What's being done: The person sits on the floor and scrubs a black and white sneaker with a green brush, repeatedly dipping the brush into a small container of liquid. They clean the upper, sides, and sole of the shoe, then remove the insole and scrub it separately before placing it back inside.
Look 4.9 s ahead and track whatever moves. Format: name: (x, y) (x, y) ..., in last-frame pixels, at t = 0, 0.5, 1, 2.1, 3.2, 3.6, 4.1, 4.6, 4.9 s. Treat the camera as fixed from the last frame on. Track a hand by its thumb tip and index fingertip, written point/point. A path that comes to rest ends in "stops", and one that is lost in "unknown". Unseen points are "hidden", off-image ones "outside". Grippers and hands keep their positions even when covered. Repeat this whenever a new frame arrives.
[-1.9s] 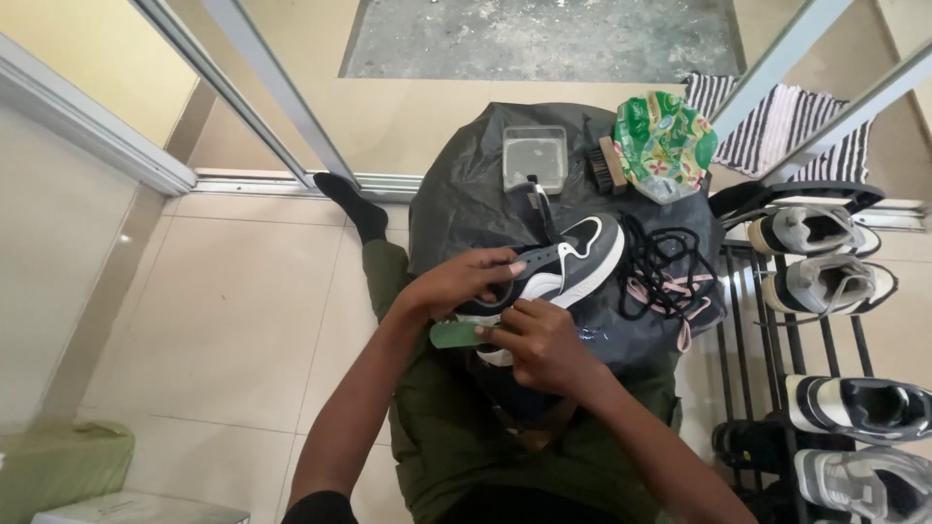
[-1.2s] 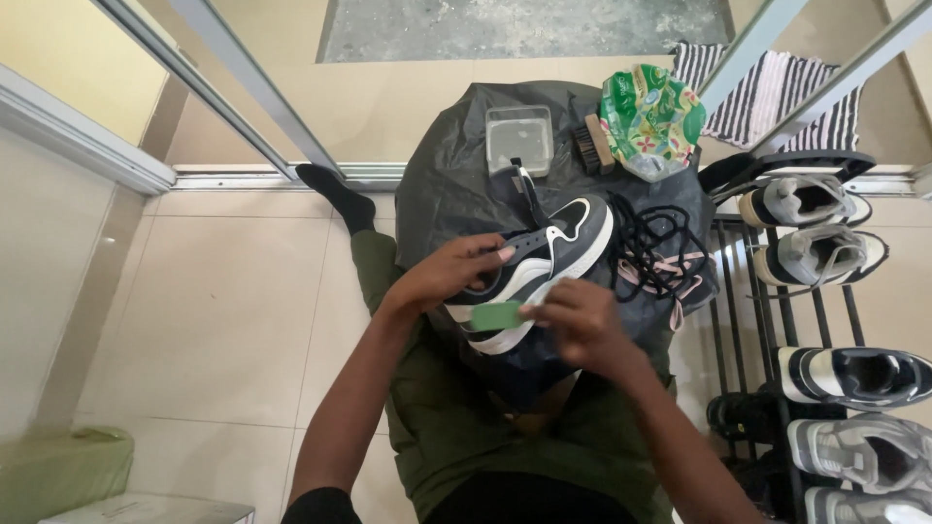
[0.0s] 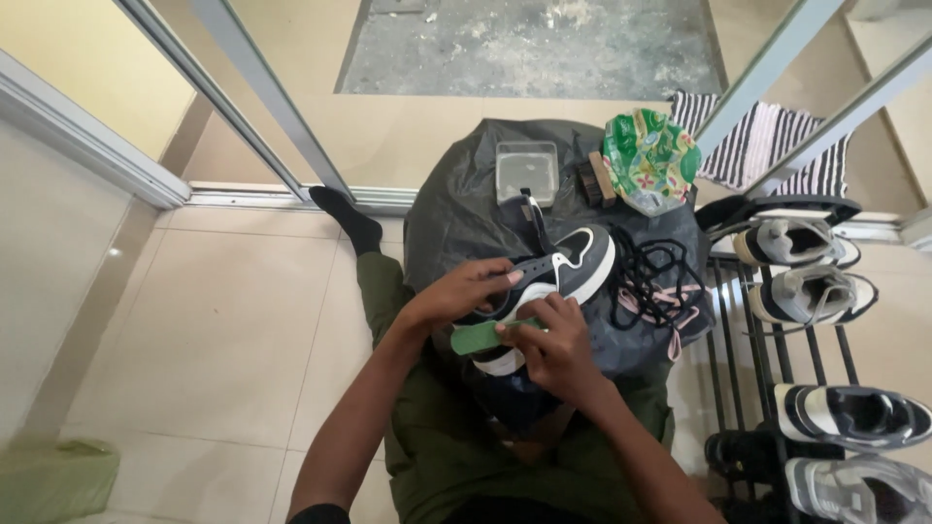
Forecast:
black and white sneaker: (543, 287) (532, 303) (533, 297) (540, 297) (534, 297) (529, 299) (532, 300) (534, 300) (539, 303)
green scrubbing brush: (488, 336) (568, 294) (518, 324) (478, 349) (521, 325) (589, 251) (604, 220) (592, 213) (605, 224)
right hand: (507, 330)/(504, 339) (589, 293)/(582, 305) (549, 343)/(535, 330) (486, 356)/(486, 342) (528, 338)/(525, 314) (597, 267)/(602, 242) (606, 233)/(618, 215) (595, 215)/(602, 206) (608, 234)/(622, 220)

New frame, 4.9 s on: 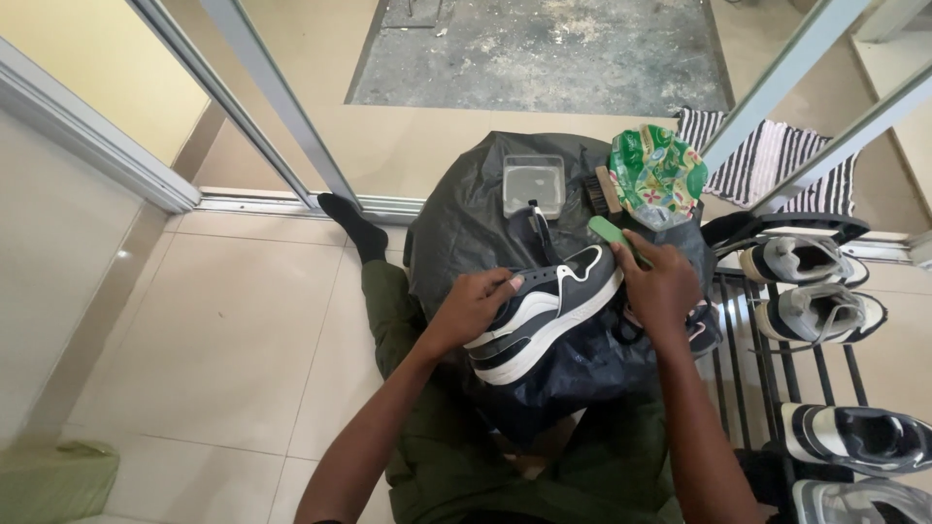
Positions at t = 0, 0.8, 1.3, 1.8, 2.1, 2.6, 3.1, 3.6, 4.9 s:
green scrubbing brush: (613, 236) (586, 279) (575, 286) (619, 252) (571, 294) (583, 279) (631, 244) (572, 287) (585, 178)
right hand: (616, 246)/(630, 232) (592, 296)/(605, 276) (581, 302)/(591, 279) (625, 265)/(634, 243) (583, 297)/(582, 282) (589, 286)/(591, 269) (635, 250)/(641, 235) (577, 290)/(584, 279) (599, 187)/(594, 175)

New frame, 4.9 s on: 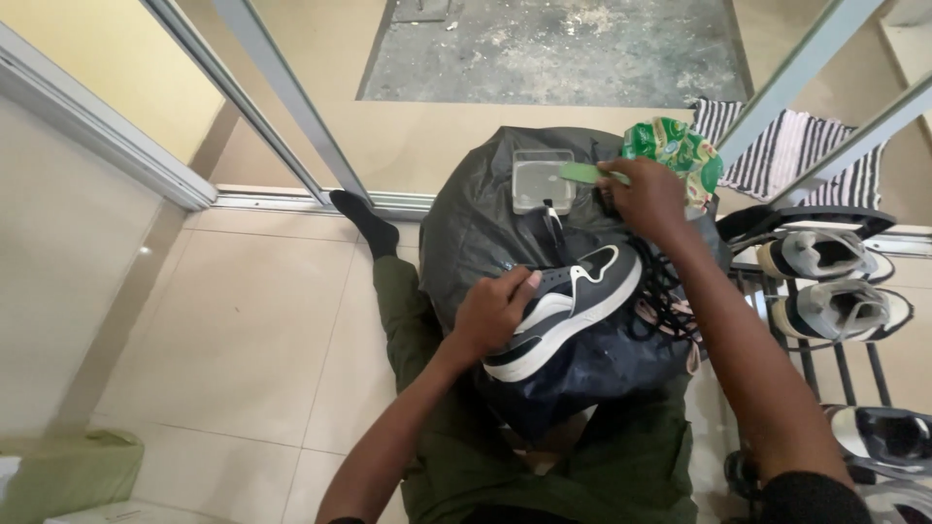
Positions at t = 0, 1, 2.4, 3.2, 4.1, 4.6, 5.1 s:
green scrubbing brush: (591, 173) (563, 149) (634, 246) (579, 286) (556, 303) (592, 276) (628, 255)
left hand: (536, 279)/(535, 289) (536, 276)/(535, 290) (531, 270)/(528, 283) (522, 264)/(527, 287) (512, 286)/(536, 268) (531, 273)/(545, 283) (549, 285)/(560, 291)
right hand: (606, 183)/(601, 170) (578, 160)/(593, 149) (649, 264)/(653, 245) (592, 308)/(593, 289) (565, 325)/(569, 303) (610, 297)/(607, 277) (642, 279)/(643, 256)

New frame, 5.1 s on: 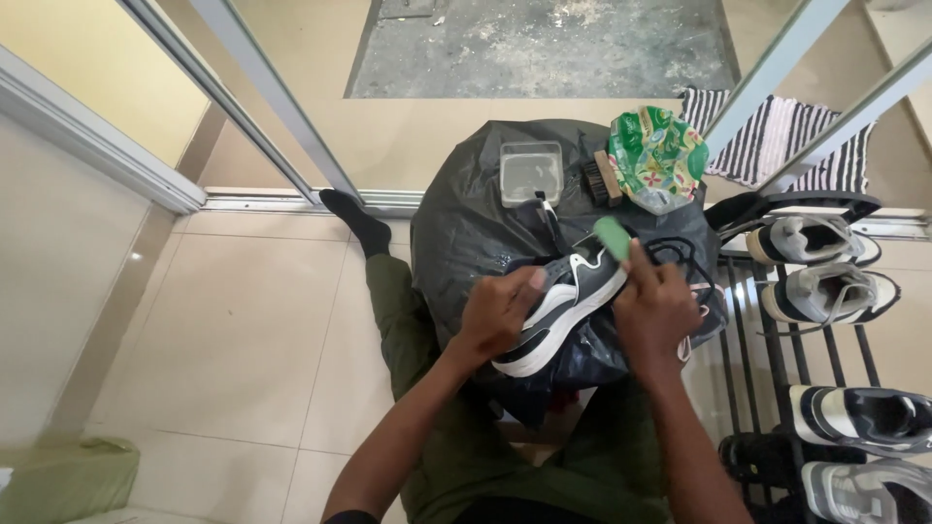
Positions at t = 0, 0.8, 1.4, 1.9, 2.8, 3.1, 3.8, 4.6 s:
black and white sneaker: (558, 306) (550, 297) (550, 293) (552, 285) (557, 297) (555, 292) (550, 299) (545, 304)
green scrubbing brush: (617, 245) (616, 252) (596, 267) (540, 325) (622, 233) (529, 330) (617, 244) (610, 249)
left hand: (538, 276)/(550, 281) (517, 266)/(520, 295) (516, 262)/(528, 277) (519, 261)/(526, 257) (530, 266)/(538, 261) (518, 259)/(528, 256) stops
right hand: (632, 267)/(632, 245) (628, 275)/(629, 254) (615, 284)/(612, 268) (566, 342)/(558, 322) (638, 257)/(637, 233) (552, 344)/(539, 325) (635, 262)/(635, 244) (632, 267)/(629, 248)

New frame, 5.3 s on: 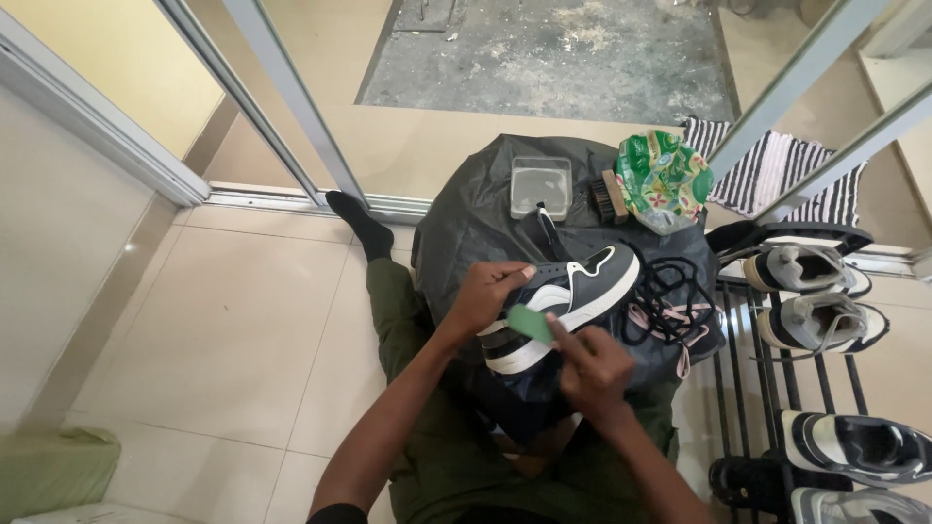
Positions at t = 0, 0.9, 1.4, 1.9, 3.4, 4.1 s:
green scrubbing brush: (537, 327) (581, 294) (588, 286) (572, 292) (543, 319) (565, 297)
right hand: (558, 337)/(549, 320) (607, 314)/(596, 293) (615, 306)/(602, 286) (594, 313)/(587, 292) (585, 338)/(563, 313) (587, 319)/(580, 295)

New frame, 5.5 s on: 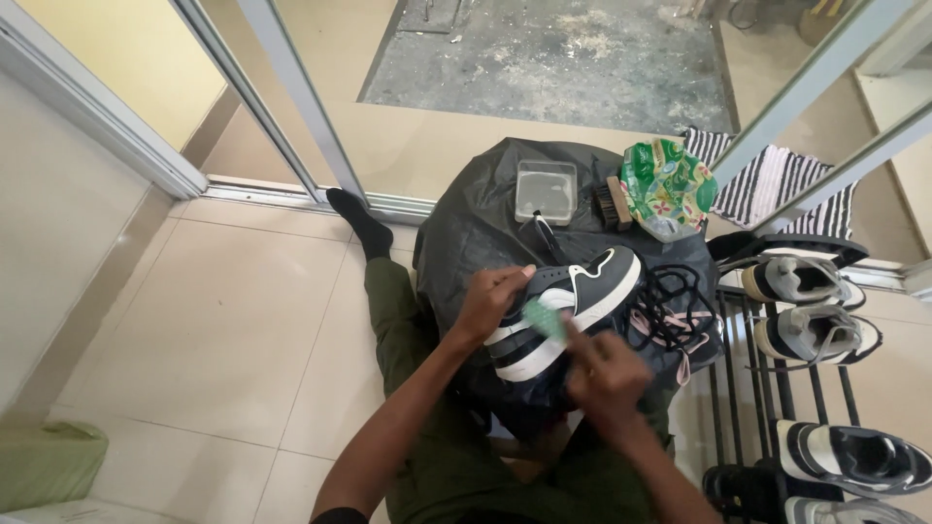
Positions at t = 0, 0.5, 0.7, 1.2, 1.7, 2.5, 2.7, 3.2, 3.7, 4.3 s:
green scrubbing brush: (550, 325) (618, 264) (570, 308) (584, 296) (572, 298) (619, 245) (591, 274) (561, 314) (617, 252) (562, 316)
left hand: (530, 271)/(514, 301) (542, 277)/(551, 272) (539, 275)/(548, 271) (537, 269)/(545, 269) stops
right hand: (588, 337)/(572, 319) (639, 292)/(637, 263) (604, 333)/(594, 306) (617, 320)/(597, 294) (601, 324)/(585, 296) (634, 268)/(634, 244) (612, 299)/(606, 276) (588, 336)/(574, 312) (634, 273)/(630, 249) (590, 336)/(573, 312)

